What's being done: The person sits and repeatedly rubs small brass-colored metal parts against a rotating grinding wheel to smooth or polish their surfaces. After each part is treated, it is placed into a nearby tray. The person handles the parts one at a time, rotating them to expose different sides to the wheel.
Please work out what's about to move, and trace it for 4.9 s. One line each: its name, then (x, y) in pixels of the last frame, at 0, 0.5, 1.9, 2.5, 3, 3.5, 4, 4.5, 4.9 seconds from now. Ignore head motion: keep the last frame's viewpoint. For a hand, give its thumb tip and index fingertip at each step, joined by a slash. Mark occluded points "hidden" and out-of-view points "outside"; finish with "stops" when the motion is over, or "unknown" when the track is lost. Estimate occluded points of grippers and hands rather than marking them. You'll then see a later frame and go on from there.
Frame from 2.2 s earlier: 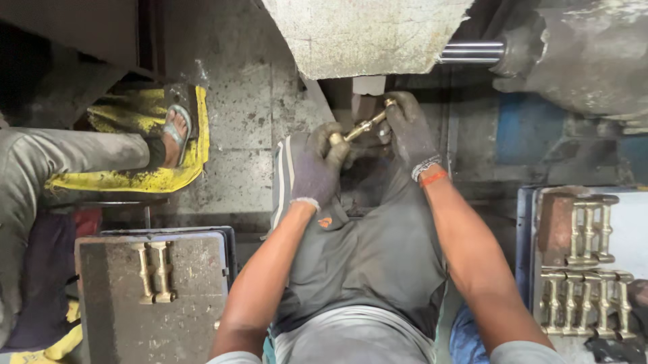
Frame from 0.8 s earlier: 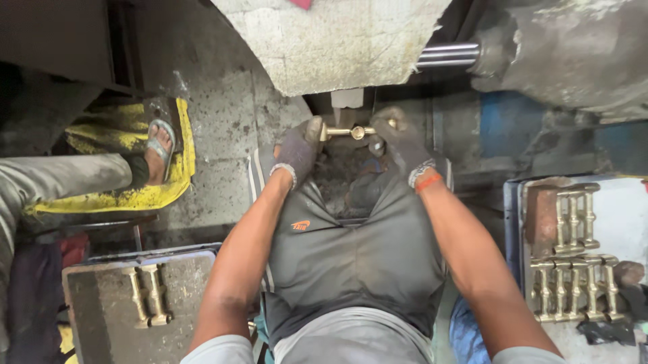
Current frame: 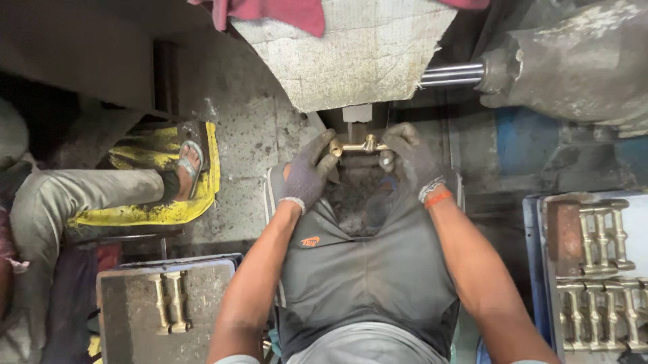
brass fitting with T-shaped ends: (367, 147) (369, 144) (368, 142) (368, 201) (363, 142) (365, 138) (375, 153) (368, 142) (371, 137)
left hand: (338, 153)/(332, 129) (338, 134)/(342, 155) (339, 126)/(347, 140) (338, 193)/(341, 155) (330, 153)/(329, 127) (330, 128)/(335, 145) (333, 156)/(335, 139) (336, 148)/(330, 128) (338, 132)/(340, 136)
right hand: (387, 137)/(388, 136) (390, 131)/(391, 132) (388, 131)/(392, 132) (382, 211)/(370, 200) (387, 137)/(390, 132) (385, 131)/(389, 129) (398, 145)/(402, 142) (391, 138)/(393, 134) (392, 134)/(397, 130)

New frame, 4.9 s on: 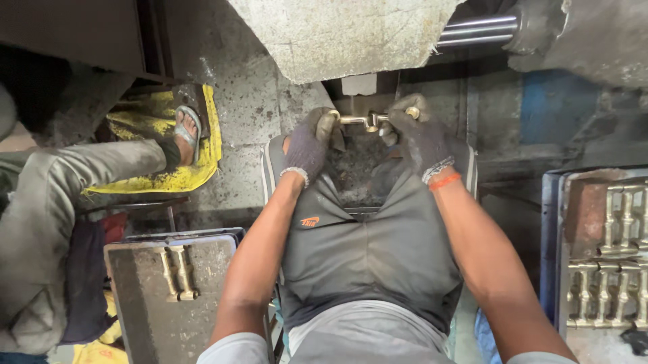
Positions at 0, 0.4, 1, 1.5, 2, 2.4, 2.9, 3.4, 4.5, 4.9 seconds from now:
brass fitting with T-shaped ends: (370, 120) (372, 119) (374, 124) (373, 129) (369, 126) (354, 190) (352, 183) (357, 162) (353, 172) (355, 157)
left hand: (332, 116)/(335, 119) (331, 104)/(341, 129) (332, 114)/(340, 125) (337, 130)/(334, 120) (332, 116)/(334, 119) (342, 174)/(332, 165) (341, 161)/(352, 146) (343, 141)/(353, 139) (347, 146)/(350, 139) (344, 136)/(354, 137)
right hand: (393, 116)/(399, 111) (395, 111)/(400, 107) (401, 115)/(404, 114) (395, 119)/(399, 119) (389, 117)/(392, 113) (357, 213)/(361, 180) (339, 198)/(342, 190) (343, 167)/(345, 171) (339, 184)/(338, 161) (347, 150)/(345, 149)

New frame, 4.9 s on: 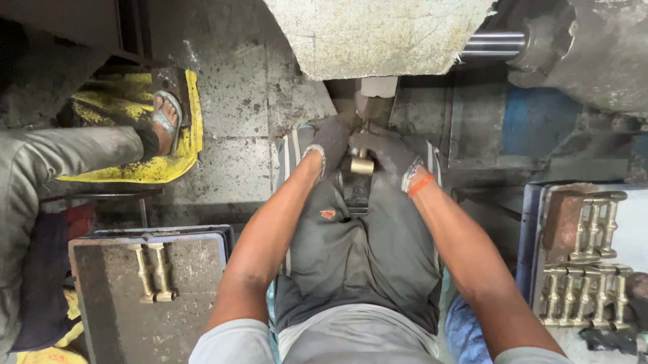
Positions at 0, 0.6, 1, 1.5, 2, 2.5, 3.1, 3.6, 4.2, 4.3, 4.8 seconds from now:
brass fitting with T-shaped ends: (362, 148) (372, 163) (371, 189) (370, 153) (371, 139) (366, 156) (361, 140) (381, 180) (365, 175) (362, 166) (364, 141)
left hand: (354, 125)/(363, 128) (371, 138)/(378, 136) (382, 178)/(372, 154) (365, 127)/(372, 137) (364, 121)/(372, 132) (360, 128)/(369, 123) (352, 122)/(363, 129) (398, 225)/(400, 203) (361, 163)/(366, 142) (357, 149)/(363, 131) (354, 117)/(366, 123)
right hand: (357, 139)/(354, 138) (359, 175)/(358, 162) (354, 210)/(350, 188) (357, 161)/(353, 149) (358, 143)/(354, 147) (352, 170)/(347, 149) (349, 152)/(348, 152) (385, 187)/(377, 166) (354, 186)/(363, 170) (353, 180)/(357, 158) (352, 145)/(351, 145)

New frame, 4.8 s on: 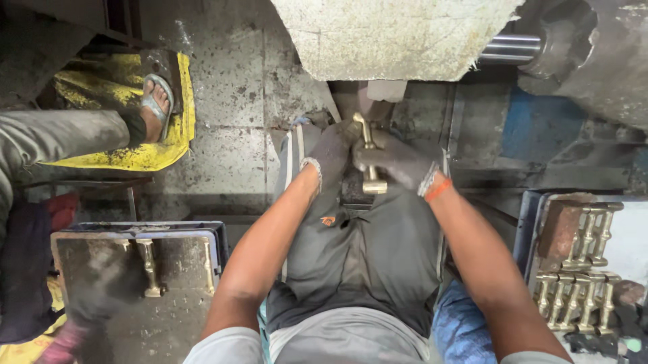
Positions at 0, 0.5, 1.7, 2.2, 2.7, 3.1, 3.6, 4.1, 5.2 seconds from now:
brass fitting with T-shaped ends: (369, 152) (366, 171) (386, 187) (378, 180) (375, 149) (375, 166) (370, 167) (371, 152) (421, 311)
left hand: (359, 125)/(371, 131) (365, 142)/(373, 133) (377, 150)/(386, 135) (377, 152)/(386, 137) (366, 126)/(370, 137) (370, 137)/(382, 135) (364, 136)/(376, 131) (361, 129)/(373, 131) (438, 356)/(466, 320)
right hand: (356, 156)/(354, 155) (353, 181)/(356, 159) (366, 195)/(360, 176) (359, 182)/(359, 163) (362, 147)/(360, 150) (357, 178)/(356, 159) (357, 180)/(352, 159) (358, 161)/(353, 157) (380, 260)/(390, 234)

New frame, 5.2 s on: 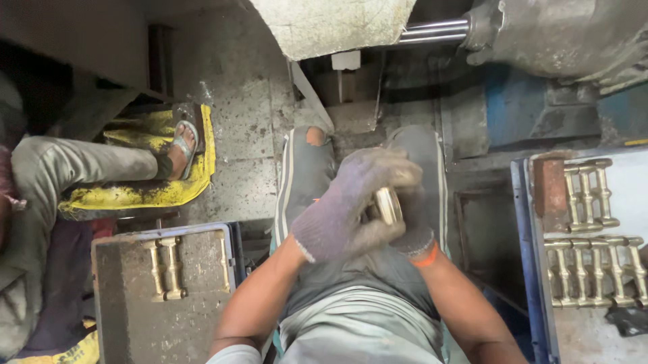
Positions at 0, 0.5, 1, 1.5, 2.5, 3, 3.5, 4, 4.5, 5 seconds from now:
brass fitting with T-shaped ends: (387, 204) (410, 215) (440, 226) (576, 199) (573, 194) stops
reddish-brown polishing compound bar: (551, 189) (551, 189) (551, 189) (551, 189) (538, 184) (502, 152) (358, 125) (479, 121) (572, 197) (561, 194)
left hand: (401, 229)/(411, 181) (432, 232)/(454, 178) (462, 231)/(490, 183) (392, 184)/(395, 163) (368, 172)/(373, 162) (313, 186)/(319, 176) (271, 205)/(275, 194) (293, 215)/(293, 202) (254, 221)/(243, 206) (195, 292)/(178, 301)
right hand: (365, 202)/(369, 177) (384, 203)/(389, 172) (401, 206)/(410, 171) (560, 214)/(565, 204) (557, 182)/(575, 181) (465, 150)/(485, 132) (342, 133)/(361, 118) (447, 131)/(473, 114) (547, 202)/(589, 199) (398, 144)/(405, 120)

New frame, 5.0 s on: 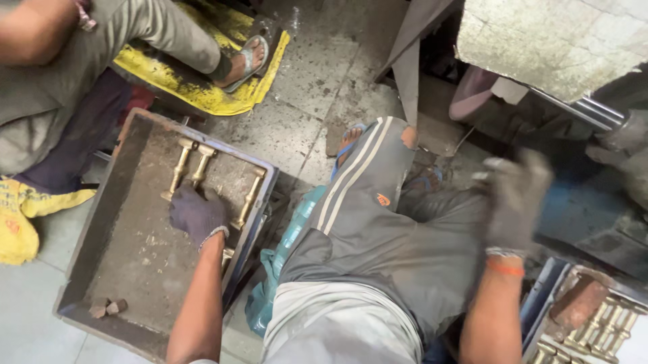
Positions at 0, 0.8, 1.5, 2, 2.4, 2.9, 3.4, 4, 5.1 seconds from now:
brass fitting with T-shaped ends: (198, 175) (302, 157) (496, 122) (485, 100) (486, 98) (484, 102) (510, 116) (490, 99) (501, 120)
left hand: (207, 186)/(187, 186) (308, 182)/(310, 173) (481, 95)/(489, 72) (486, 74)/(472, 83) (479, 71)/(468, 67) (468, 68)/(451, 80) (457, 135)/(468, 102) (454, 95)/(454, 83) (462, 112)/(472, 90)
right hand: (503, 175)/(523, 157) (419, 194)/(439, 164) (452, 144)/(459, 136) (439, 128)/(448, 109) (456, 130)/(444, 115) (491, 120)/(464, 110) (524, 121)/(525, 103) (501, 110)/(505, 96) (524, 129)/(513, 120)

